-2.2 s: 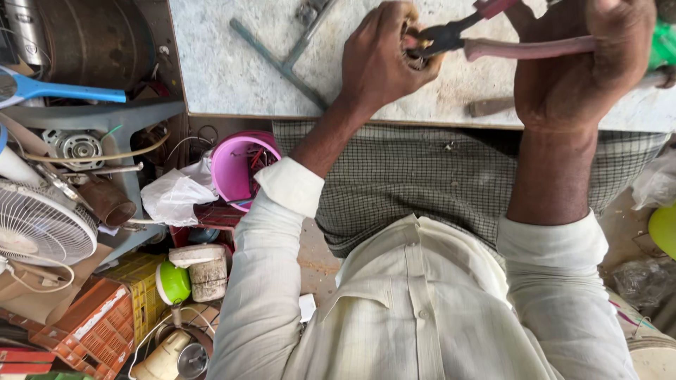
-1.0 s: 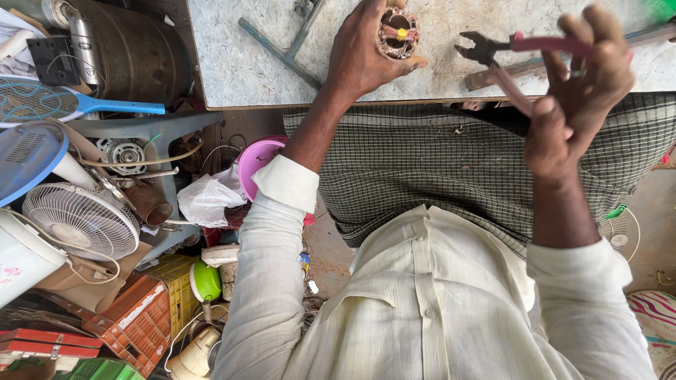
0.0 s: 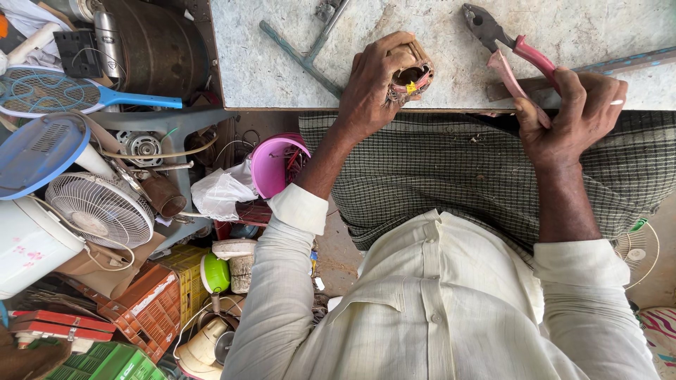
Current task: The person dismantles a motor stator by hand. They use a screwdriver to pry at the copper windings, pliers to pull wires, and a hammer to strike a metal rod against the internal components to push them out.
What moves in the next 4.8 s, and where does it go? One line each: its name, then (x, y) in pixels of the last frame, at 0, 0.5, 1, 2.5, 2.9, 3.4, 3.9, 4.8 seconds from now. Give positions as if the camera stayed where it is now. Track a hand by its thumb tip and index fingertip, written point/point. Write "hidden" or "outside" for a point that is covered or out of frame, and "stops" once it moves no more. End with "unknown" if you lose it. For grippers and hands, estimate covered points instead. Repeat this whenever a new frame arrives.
round motor stator with copper windings: (410, 79) (405, 71) (426, 61) (461, 58) (462, 57) (457, 60) (460, 68) (436, 47)
left hand: (421, 94)/(411, 57) (422, 90)/(404, 48) (430, 94)/(429, 26) (475, 86)/(458, 21) (475, 82)/(456, 18) (469, 84)/(455, 31) (462, 88)/(463, 41) (458, 79)/(417, 39)
right hand: (517, 107)/(559, 75) (520, 107)/(559, 72) (517, 101)/(555, 69) (518, 98)/(560, 63) stops

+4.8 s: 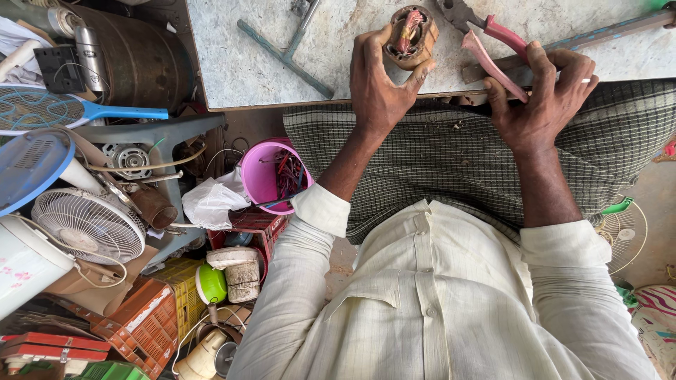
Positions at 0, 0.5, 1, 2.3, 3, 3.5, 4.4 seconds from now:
round motor stator with copper windings: (411, 36) (441, 45) (434, 46) (424, 62) (437, 66) (446, 67) (441, 64)
pliers with pink-red handles: (483, 36) (487, 33) (482, 33) outside stops
heavy hammer with metal handle: hidden hidden hidden outside (518, 98) (512, 95) (489, 130)
left hand: (436, 66)/(392, 28) (446, 77)/(427, 36) (446, 73)/(422, 12) (450, 84)/(416, 31) (452, 86)/(428, 39) stops
right hand: (489, 86)/(530, 44) (491, 87)/(536, 36) (489, 90)/(528, 45) outside (535, 124)/(530, 117) (534, 126)/(522, 108) (506, 149)/(510, 117)

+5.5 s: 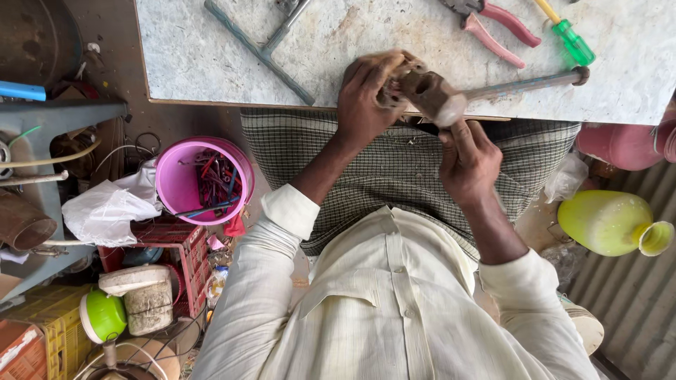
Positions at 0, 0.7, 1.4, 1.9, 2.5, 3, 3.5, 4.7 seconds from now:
round motor stator with copper windings: (397, 84) (396, 77) (404, 127) (407, 123) (403, 133) (407, 126) (410, 122) (403, 123)
heavy hammer with metal handle: (435, 103) (514, 87) (522, 67) (528, 66) (530, 70) (530, 70) (530, 70) (526, 67)
left hand: (410, 99)/(395, 56) (415, 94)/(388, 48) (414, 151)/(409, 103) (416, 149)/(407, 101) (413, 150)/(406, 104) (413, 155)/(405, 97) (413, 144)/(402, 91) (410, 146)/(402, 100)
right hand: (460, 139)/(456, 130) (512, 104)/(531, 93) (515, 91)/(533, 76) (518, 88)/(543, 70) (417, 153)/(432, 118) (419, 143)/(429, 110) (412, 149)/(430, 100) (537, 105)/(556, 90)

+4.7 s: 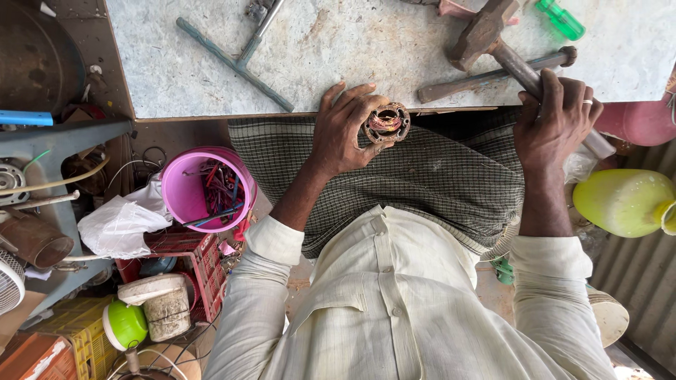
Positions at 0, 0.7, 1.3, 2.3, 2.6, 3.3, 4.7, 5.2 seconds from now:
round motor stator with copper windings: (387, 123) (386, 122) (387, 120) (392, 139) (390, 137) hidden (392, 131) (391, 133)
heavy hammer with metal handle: (507, 58) (524, 25) (517, 36) stops
metal chisel rod with mushroomed head: (496, 75) (496, 75) (505, 93) (375, 179) (362, 185) (418, 164) (403, 152) (396, 156)
left hand: (396, 146)/(384, 101) (394, 146)/(383, 99) (395, 145)/(384, 96) (394, 142)/(405, 104) (411, 143)/(409, 108) (420, 144)/(417, 112) (425, 147)/(414, 106) (424, 150)/(414, 108)
right hand: (528, 93)/(547, 76) (559, 50)/(573, 25) (553, 88)/(564, 79) (508, 144)/(520, 127) (488, 154)/(500, 142) (485, 137)/(505, 148) (497, 146)/(501, 146) (516, 161)/(491, 148)

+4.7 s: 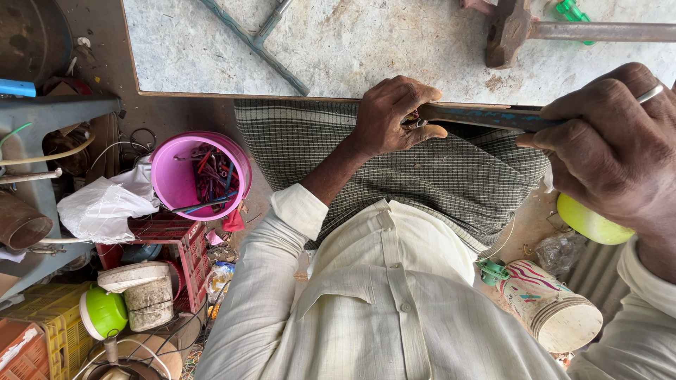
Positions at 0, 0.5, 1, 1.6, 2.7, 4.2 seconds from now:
heavy hammer with metal handle: (547, 31) (547, 31) (547, 31) (547, 31) outside outside
metal chisel rod with mushroomed head: (486, 117) (488, 120) (486, 117) (484, 124) (470, 105) (420, 75)
left hand: (445, 137)/(438, 94) (444, 140)/(438, 97) (441, 134)/(442, 94) (440, 125)/(434, 100) (438, 121)/(431, 100) (430, 108)/(423, 85)
right hand: (532, 134)/(541, 133) (550, 150)/(530, 135) (524, 149)/(523, 133) (571, 89)/(594, 51) (640, 137)/(667, 115) outside

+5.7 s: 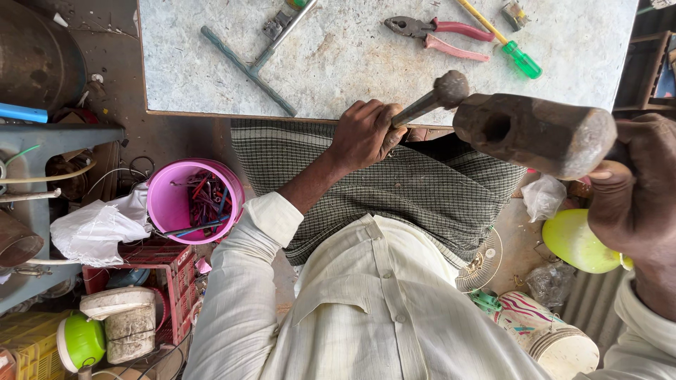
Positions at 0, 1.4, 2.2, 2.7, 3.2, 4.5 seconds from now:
heavy hammer with metal handle: (560, 137) (540, 130) (631, 132) (538, 103) (469, 80) (473, 65)
metal chisel rod with mushroomed head: (423, 107) (425, 110) (432, 127) (390, 78) (365, 98) (438, 142)
left hand: (406, 131)/(401, 106) (408, 134)/(401, 118) (408, 140)/(401, 124) (398, 129)/(396, 120) (392, 133)/(389, 121) (405, 171)/(376, 120)
right hand: (613, 157)/(599, 129) (658, 151)/(631, 132) (654, 149)/(619, 150) (549, 122)/(560, 138) (475, 91)/(493, 85) (515, 156)/(506, 143)

